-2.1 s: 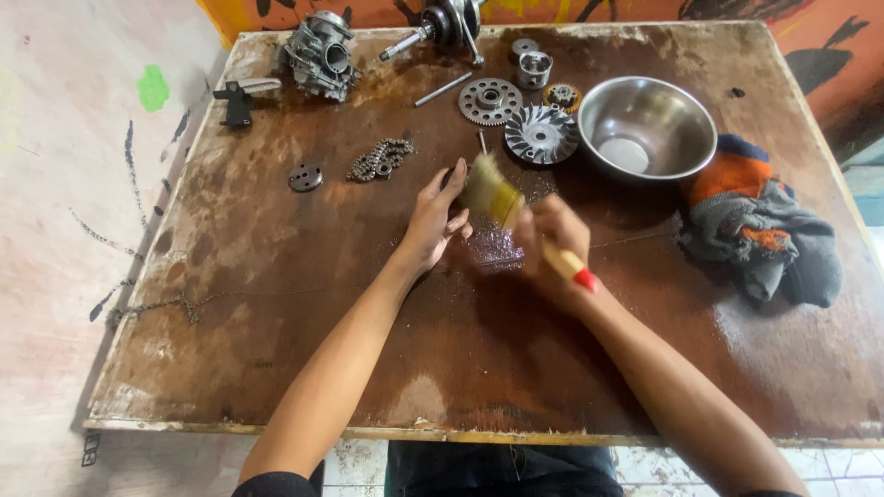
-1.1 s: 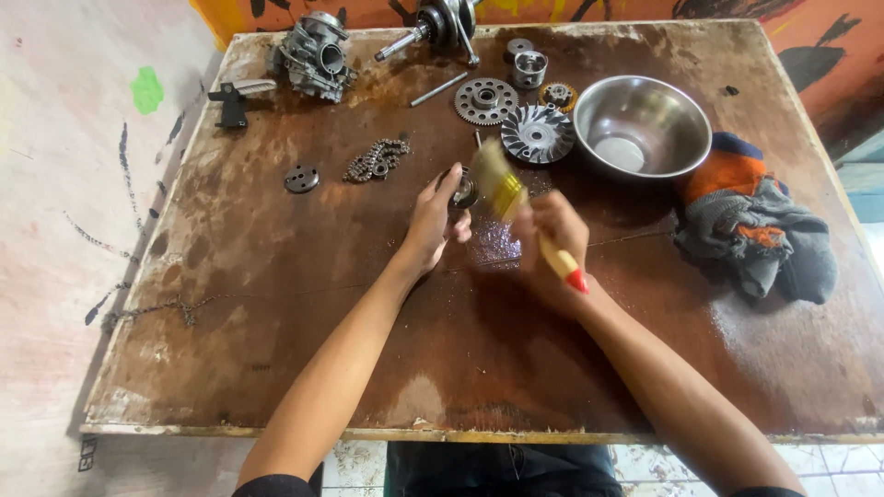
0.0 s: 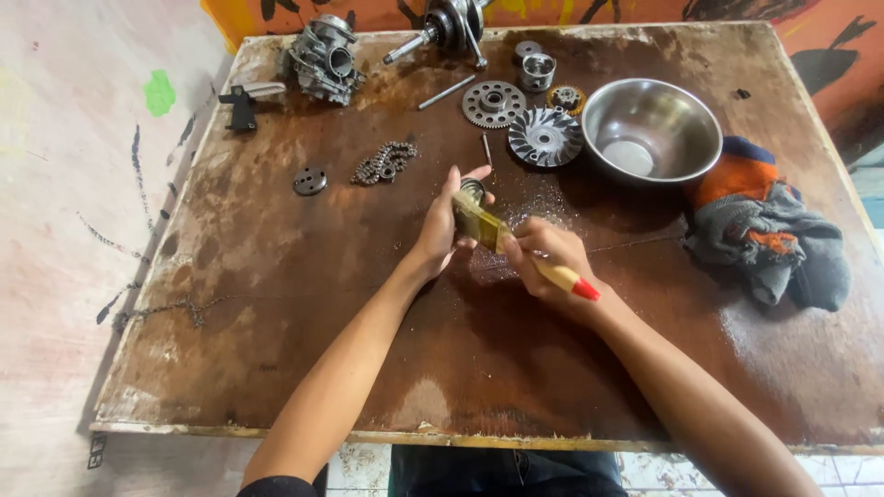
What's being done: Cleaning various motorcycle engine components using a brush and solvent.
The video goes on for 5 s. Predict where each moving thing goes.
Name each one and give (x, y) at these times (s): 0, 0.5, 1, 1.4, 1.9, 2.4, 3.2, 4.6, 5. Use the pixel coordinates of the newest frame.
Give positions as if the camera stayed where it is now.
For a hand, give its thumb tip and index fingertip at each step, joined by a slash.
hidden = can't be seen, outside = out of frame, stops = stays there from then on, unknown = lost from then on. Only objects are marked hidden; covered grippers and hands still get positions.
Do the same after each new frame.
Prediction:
wooden paintbrush with red tip: (522, 250) (525, 252) (521, 251) (527, 240) (523, 251) (518, 249) (515, 262) (504, 265) (526, 246)
small round gray metal cap: (470, 196) (464, 202) (460, 200) (467, 189) (466, 197) (470, 193) (467, 193) (462, 184) (458, 170)
left hand: (452, 169)/(488, 172) (436, 166)/(478, 180) (436, 171)/(477, 173) (451, 171)/(475, 166) (453, 167)/(464, 185) (451, 178)/(474, 167) (436, 172)/(478, 165) (448, 173)/(464, 176) (457, 177)/(457, 171)
right hand: (525, 228)/(527, 233) (511, 243)/(521, 251) (506, 245)/(518, 251) (524, 216)/(535, 227) (525, 226)/(534, 239) (522, 229)/(527, 235) (498, 249)/(512, 250) (497, 266)/(506, 262) (519, 226)/(531, 235)

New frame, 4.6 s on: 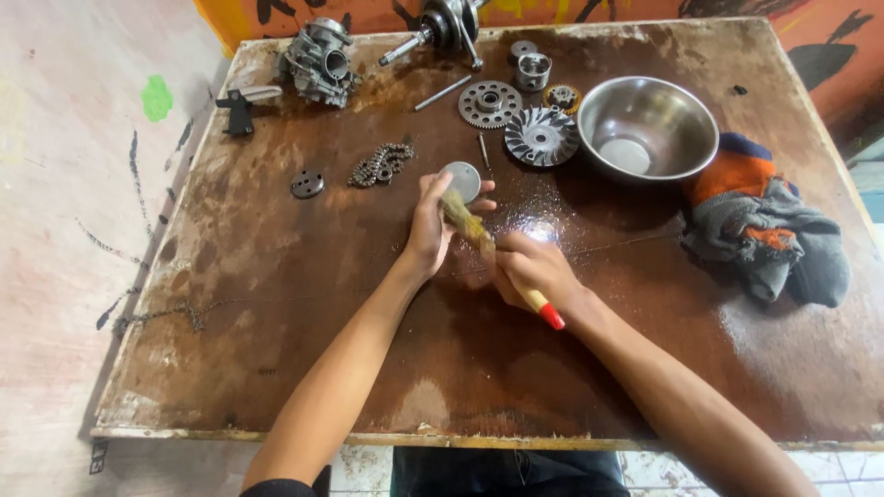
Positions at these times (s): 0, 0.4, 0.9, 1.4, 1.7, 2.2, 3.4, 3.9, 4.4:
wooden paintbrush with red tip: (503, 262) (524, 243) (511, 256) (506, 257) (512, 253) (515, 242) (691, 124) (648, 118) (547, 211)
small round gray metal cap: (459, 182) (454, 169) (453, 180) (456, 173) (453, 190) (453, 185) (455, 203) (455, 199) (465, 204)
left hand: (444, 172)/(461, 174) (453, 176)/(454, 170) (451, 176)/(447, 171) (453, 172)/(455, 163) (446, 172)/(453, 177) (435, 170)/(458, 176) (450, 177)/(451, 182) (432, 177)/(464, 175) (444, 172)/(478, 181)
right hand: (495, 263)/(504, 260) (516, 223)/(528, 231) (514, 243)/(521, 243) (501, 247)/(511, 249) (494, 249)/(505, 254) (495, 266)/(496, 258) (690, 96)/(706, 111) (637, 100)/(652, 111) (532, 197)/(545, 217)

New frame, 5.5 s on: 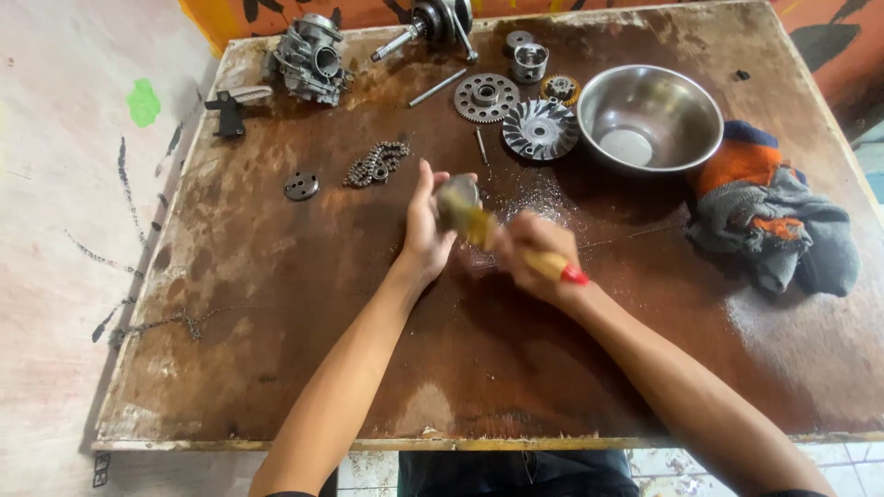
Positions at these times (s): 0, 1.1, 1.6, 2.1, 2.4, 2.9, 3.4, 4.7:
wooden paintbrush with red tip: (508, 242) (511, 244) (509, 247) (519, 246) (506, 262) (508, 256) (512, 252) (521, 233)
left hand: (418, 165)/(448, 177) (447, 174)/(468, 149) (446, 180)/(469, 153) (455, 184)/(473, 155) (448, 184)/(469, 162) (429, 169)/(467, 174) (435, 169)/(461, 178) (442, 172)/(442, 177)
right hand: (499, 236)/(511, 244) (500, 240)/(515, 252) (501, 248)/(515, 257) (509, 244)/(516, 248) (490, 264)/(503, 263) (498, 253)/(506, 262) (500, 254)/(512, 256) (506, 222)/(515, 229)

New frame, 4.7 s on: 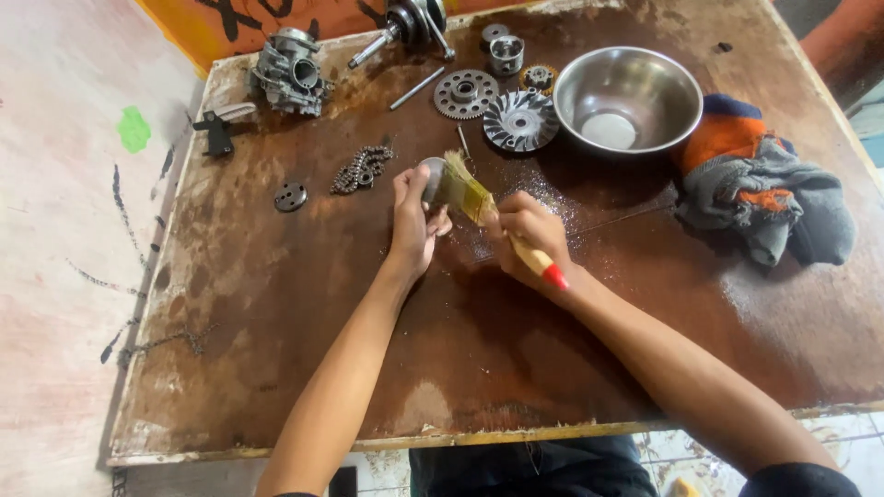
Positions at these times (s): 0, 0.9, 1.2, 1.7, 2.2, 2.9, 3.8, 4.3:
wooden paintbrush with red tip: (504, 224) (491, 253) (502, 228) (504, 221) (504, 209) (507, 216) (463, 148) (408, 112)
small round gray metal cap: (435, 181) (430, 186) (433, 175) (436, 176) (437, 177) (443, 189) (404, 130) (362, 124)
left hand: (422, 169)/(424, 173) (413, 169)/(411, 172) (414, 169)/(421, 160) (414, 166)/(434, 165) (414, 165)/(439, 157) (423, 175)/(433, 175) (401, 121)/(403, 110) (355, 109)/(348, 104)
right hand: (488, 214)/(497, 220) (490, 257)/(492, 255) (490, 223)/(504, 229) (488, 208)/(501, 216) (492, 200)/(499, 208) (496, 203)/(504, 220) (414, 128)/(432, 113) (381, 107)/(382, 120)

